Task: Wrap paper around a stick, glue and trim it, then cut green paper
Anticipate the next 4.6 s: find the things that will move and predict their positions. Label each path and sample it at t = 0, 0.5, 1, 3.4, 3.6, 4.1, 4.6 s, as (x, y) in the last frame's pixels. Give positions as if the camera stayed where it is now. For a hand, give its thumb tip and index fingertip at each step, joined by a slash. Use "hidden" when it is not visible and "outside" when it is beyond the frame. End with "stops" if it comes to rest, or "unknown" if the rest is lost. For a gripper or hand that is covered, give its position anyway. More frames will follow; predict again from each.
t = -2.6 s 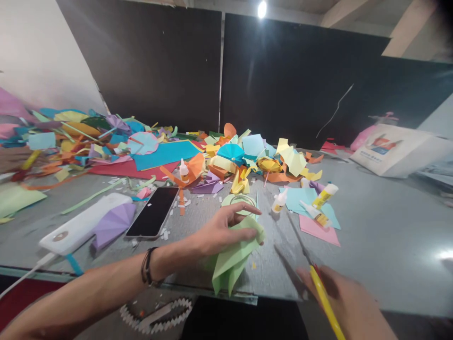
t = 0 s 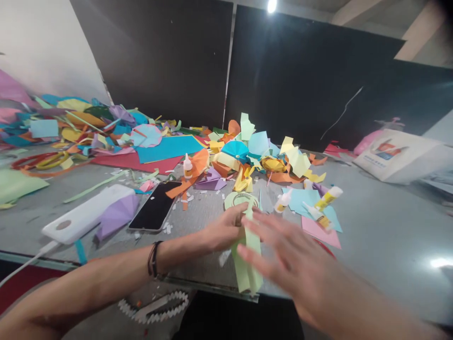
light green paper sheet: (248, 251) (267, 260) (292, 237) (329, 290) (325, 285) (302, 279) (286, 277)
left hand: (260, 237)/(263, 221) (255, 209)/(260, 220) (276, 269)/(273, 275) (262, 287)/(263, 308) (275, 295)/(274, 284) (270, 295)/(298, 276) (255, 268)/(288, 261)
right hand: (273, 262)/(239, 250) (306, 292)/(280, 287) (311, 270)/(305, 246) (344, 290)/(346, 274) (340, 282)/(339, 269) (315, 283)/(310, 268) unknown

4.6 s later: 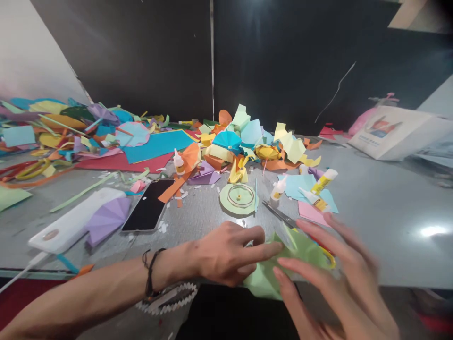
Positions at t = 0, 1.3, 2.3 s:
light green paper sheet: (283, 263) (277, 243) (275, 239)
left hand: (252, 257)/(284, 248) (250, 229)/(271, 224) (270, 245)/(271, 244)

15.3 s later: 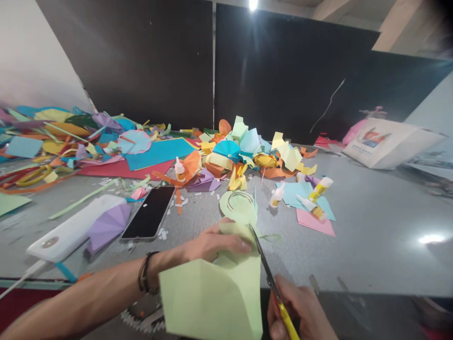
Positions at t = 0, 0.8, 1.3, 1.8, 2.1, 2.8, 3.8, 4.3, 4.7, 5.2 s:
light green paper sheet: (216, 288) (219, 273) (221, 266) (254, 239) (249, 226) (250, 243) (259, 247) (256, 258) (252, 260) (248, 265)
left hand: (247, 250)/(248, 250) (256, 235)/(258, 239) (258, 235)/(256, 242) (253, 243)/(250, 247) (245, 236)/(247, 237) (257, 233)/(251, 231) (252, 274)/(259, 248) (238, 264)/(240, 224) (233, 258)/(249, 236) (239, 266)/(234, 271)

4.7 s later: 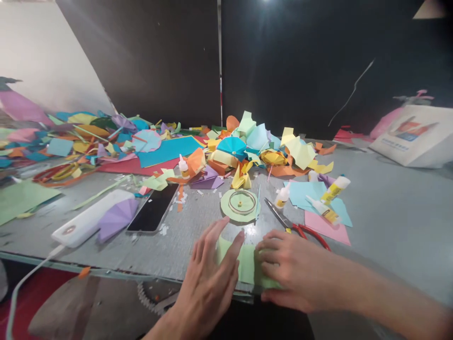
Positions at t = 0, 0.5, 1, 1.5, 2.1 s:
left hand: (228, 260)/(245, 238) (234, 268)/(227, 274) (239, 267)/(241, 257) (246, 256)/(237, 255) (245, 252)/(245, 252)
right hand: (262, 300)/(266, 283) (265, 255)/(257, 266) (251, 260)/(260, 258) (252, 254)/(260, 259) (253, 249)/(264, 257)

